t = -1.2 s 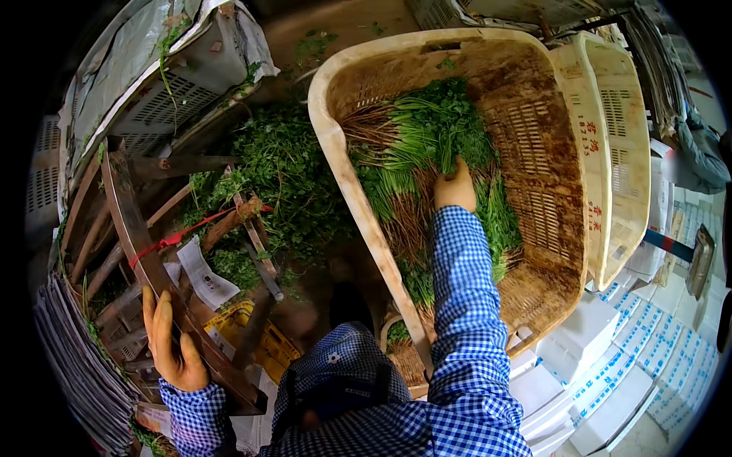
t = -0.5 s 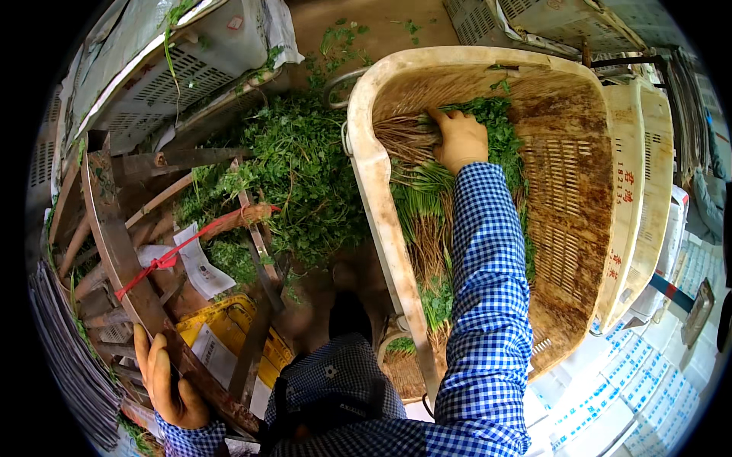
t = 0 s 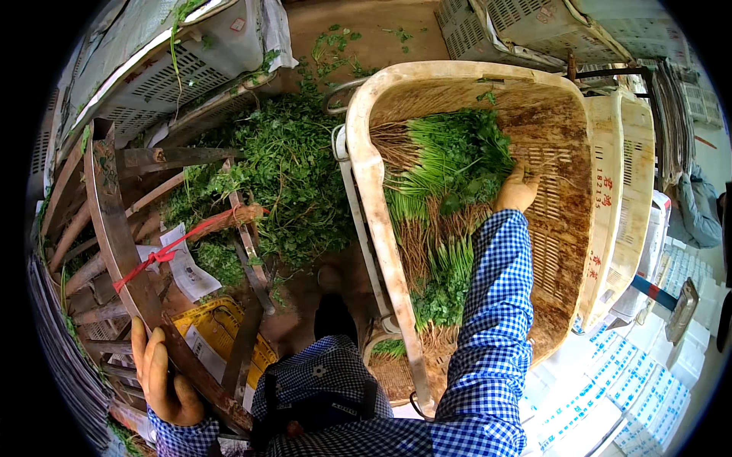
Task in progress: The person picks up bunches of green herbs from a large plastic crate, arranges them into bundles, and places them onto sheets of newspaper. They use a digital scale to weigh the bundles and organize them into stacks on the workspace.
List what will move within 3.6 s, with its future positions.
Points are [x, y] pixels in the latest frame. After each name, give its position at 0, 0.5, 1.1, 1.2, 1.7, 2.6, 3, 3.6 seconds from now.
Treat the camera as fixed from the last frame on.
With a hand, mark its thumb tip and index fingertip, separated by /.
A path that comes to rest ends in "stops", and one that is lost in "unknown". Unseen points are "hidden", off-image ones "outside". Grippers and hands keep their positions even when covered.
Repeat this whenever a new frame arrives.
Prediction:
bunch of cilantro with roots: [480, 158] [451, 132] [493, 159] [506, 161] [540, 217] outside [229, 448] outside
few cilantro stalks with roots: hidden hidden hidden hidden hidden hidden outside [207, 371]
left hand: [176, 376]/[158, 339] [175, 383]/[157, 343] [178, 375]/[158, 337] [176, 370]/[158, 332] [179, 352]/[167, 329] outside outside outside
right hand: [522, 162]/[523, 155] [422, 144]/[421, 121] [544, 154]/[541, 163] [554, 162]/[556, 166] [600, 206]/[605, 202] outside outside [116, 345]/[109, 326]

